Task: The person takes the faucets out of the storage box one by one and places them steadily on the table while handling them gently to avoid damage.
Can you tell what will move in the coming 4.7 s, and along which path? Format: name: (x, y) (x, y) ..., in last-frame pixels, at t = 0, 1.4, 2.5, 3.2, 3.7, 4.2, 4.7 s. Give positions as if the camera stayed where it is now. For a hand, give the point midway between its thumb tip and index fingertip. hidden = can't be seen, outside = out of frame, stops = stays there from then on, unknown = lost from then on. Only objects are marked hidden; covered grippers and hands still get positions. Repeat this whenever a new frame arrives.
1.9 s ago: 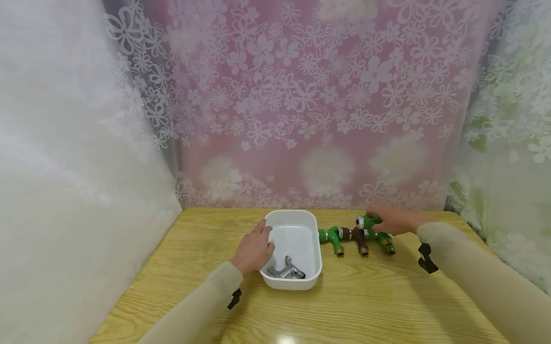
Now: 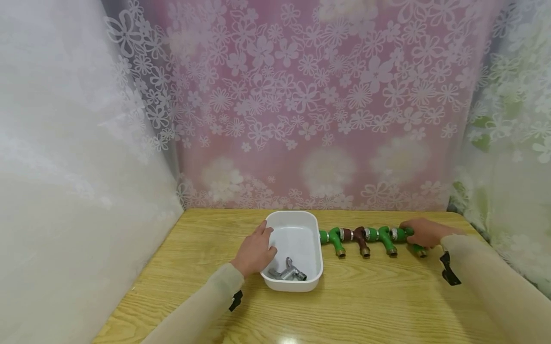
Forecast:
right hand: (407, 234) (405, 228) (339, 241) (308, 254) (294, 261) (293, 276) (295, 277)

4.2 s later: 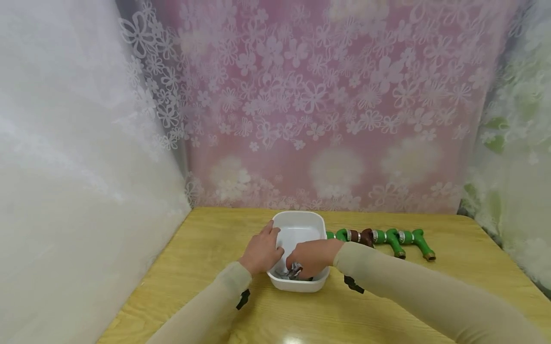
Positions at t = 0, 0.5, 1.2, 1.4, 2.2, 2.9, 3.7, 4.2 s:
silver metal faucet: (293, 272) (292, 273) (293, 273) (294, 270) (321, 252) (369, 240) (409, 234) (432, 236)
right hand: (299, 276) (302, 277) (306, 274) (308, 269) (336, 255) (379, 244) (418, 239) (438, 241)

